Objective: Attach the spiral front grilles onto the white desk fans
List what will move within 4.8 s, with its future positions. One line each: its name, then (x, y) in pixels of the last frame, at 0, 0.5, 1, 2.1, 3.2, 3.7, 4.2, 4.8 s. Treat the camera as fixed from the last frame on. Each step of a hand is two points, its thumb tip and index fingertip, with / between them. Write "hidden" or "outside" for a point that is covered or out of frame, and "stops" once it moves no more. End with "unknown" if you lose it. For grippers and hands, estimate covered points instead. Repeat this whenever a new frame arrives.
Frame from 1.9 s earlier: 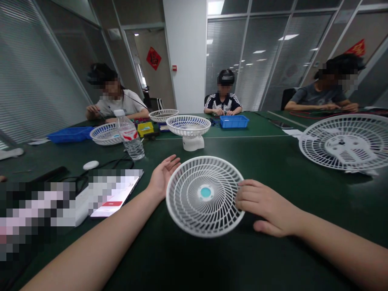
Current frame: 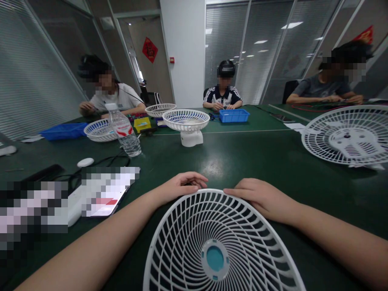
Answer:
white spiral front grille with teal center: (217, 252) (214, 247) (214, 240) (216, 238) (232, 230) (231, 219) (230, 205) (226, 220)
left hand: (200, 188)/(208, 181) (196, 180)/(203, 183) (191, 173)/(200, 174) (190, 172)/(198, 172) (201, 189)/(203, 178) (201, 181)/(203, 175) unknown
right hand: (238, 201)/(223, 193) (237, 203)/(222, 194) (238, 204)/(224, 192) (248, 188)/(230, 186) (245, 187)/(232, 180) (242, 189)/(229, 179) (240, 192)/(227, 181) (253, 182)/(241, 166)

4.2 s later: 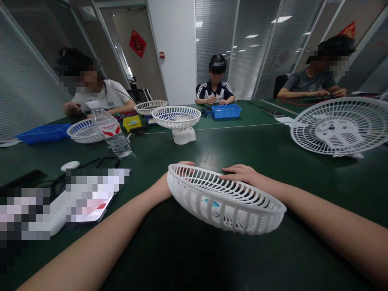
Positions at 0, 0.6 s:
white spiral front grille with teal center: (222, 200) (217, 216)
right hand: (231, 188)/(219, 177) (244, 177)/(232, 161)

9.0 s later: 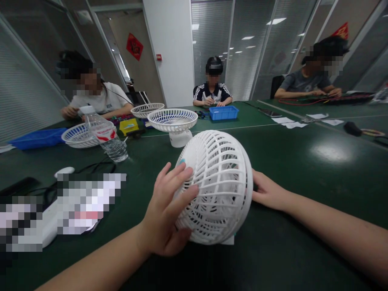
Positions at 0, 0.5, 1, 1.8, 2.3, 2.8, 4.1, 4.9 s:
white spiral front grille with teal center: (206, 186) (204, 183) (203, 181) (203, 180) (202, 178) (199, 179) (212, 168) (213, 154)
white desk fan body with rear grille: (229, 192) (225, 191) (224, 187) (223, 187) (221, 186) (220, 187) (233, 172) (225, 158)
left hand: (187, 228)/(198, 191) (215, 247)/(222, 218) (212, 237)/(223, 215) (210, 234)/(215, 222) (199, 219)/(212, 218) (171, 162)/(178, 157) (175, 164)/(177, 163) (183, 174)/(181, 161)
right hand: (240, 191)/(230, 174) (236, 192)/(227, 170) (237, 189)/(228, 168) (237, 190)/(227, 169) (237, 189)/(228, 168) (238, 189)/(227, 170) (240, 215)/(238, 193) (236, 182)/(230, 165)

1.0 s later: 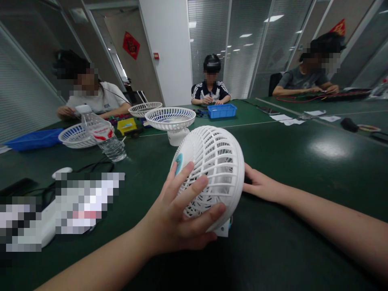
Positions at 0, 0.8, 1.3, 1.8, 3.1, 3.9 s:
white spiral front grille with teal center: (201, 178) (201, 178) (200, 175) (197, 177) (210, 165) (212, 152)
white desk fan body with rear grille: (222, 184) (221, 184) (219, 183) (219, 184) (231, 169) (223, 156)
left hand: (210, 233)/(220, 211) (208, 230)/(212, 218) (197, 215)/(209, 213) (169, 160)/(176, 155) (173, 162)/(175, 162) (181, 172)/(179, 160)
right hand: (235, 186)/(226, 166) (235, 186)/(225, 166) (235, 185)/(226, 166) (236, 186)/(225, 168) (239, 211)/(236, 190) (234, 179)/(228, 163)

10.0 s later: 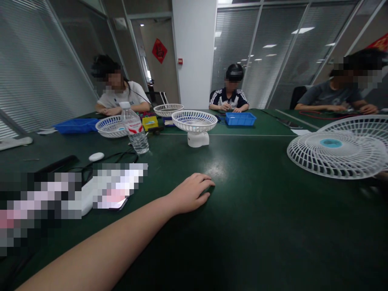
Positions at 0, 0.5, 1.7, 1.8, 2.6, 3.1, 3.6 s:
white spiral front grille with teal center: hidden (332, 153) (308, 148) (287, 150) (172, 229) (181, 247) (189, 237)
white desk fan body with rear grille: (360, 134) (360, 134) (360, 134) (360, 134) (369, 147) (361, 149) (336, 154)
left hand: (209, 195)/(216, 187) (210, 195)/(216, 187) (209, 195)/(217, 187) (209, 192)/(217, 184) (204, 176)/(212, 177) (202, 171)/(195, 201) (194, 158)/(186, 186)

